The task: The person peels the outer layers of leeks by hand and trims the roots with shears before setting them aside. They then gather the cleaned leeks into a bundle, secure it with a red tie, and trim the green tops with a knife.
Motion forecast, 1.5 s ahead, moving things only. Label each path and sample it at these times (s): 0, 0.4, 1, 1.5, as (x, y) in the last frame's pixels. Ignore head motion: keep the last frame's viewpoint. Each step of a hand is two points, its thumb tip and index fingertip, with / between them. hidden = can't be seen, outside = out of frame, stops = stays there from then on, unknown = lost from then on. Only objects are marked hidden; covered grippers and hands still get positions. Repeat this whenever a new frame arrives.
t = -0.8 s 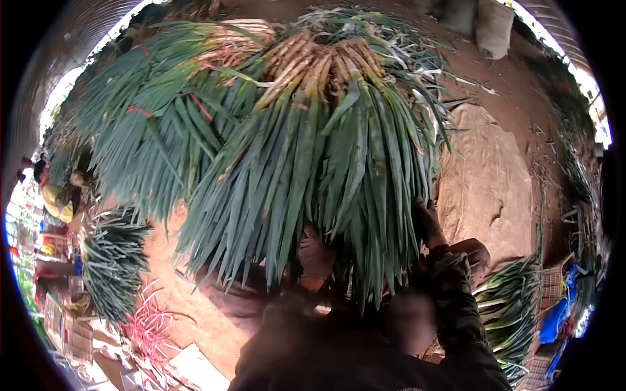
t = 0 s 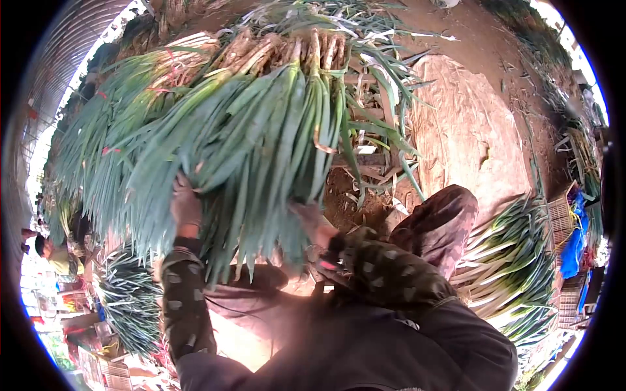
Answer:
bunch of unpeeled leeks with roots: (249, 142) (255, 154) (225, 157) (254, 170)
left hand: (189, 192)/(175, 169) (240, 210)/(227, 177) (269, 191)/(282, 174) (295, 201)/(302, 187)
right hand: (288, 199)/(293, 201) (292, 245)/(301, 236) (375, 281)/(373, 265) (339, 292)/(344, 277)

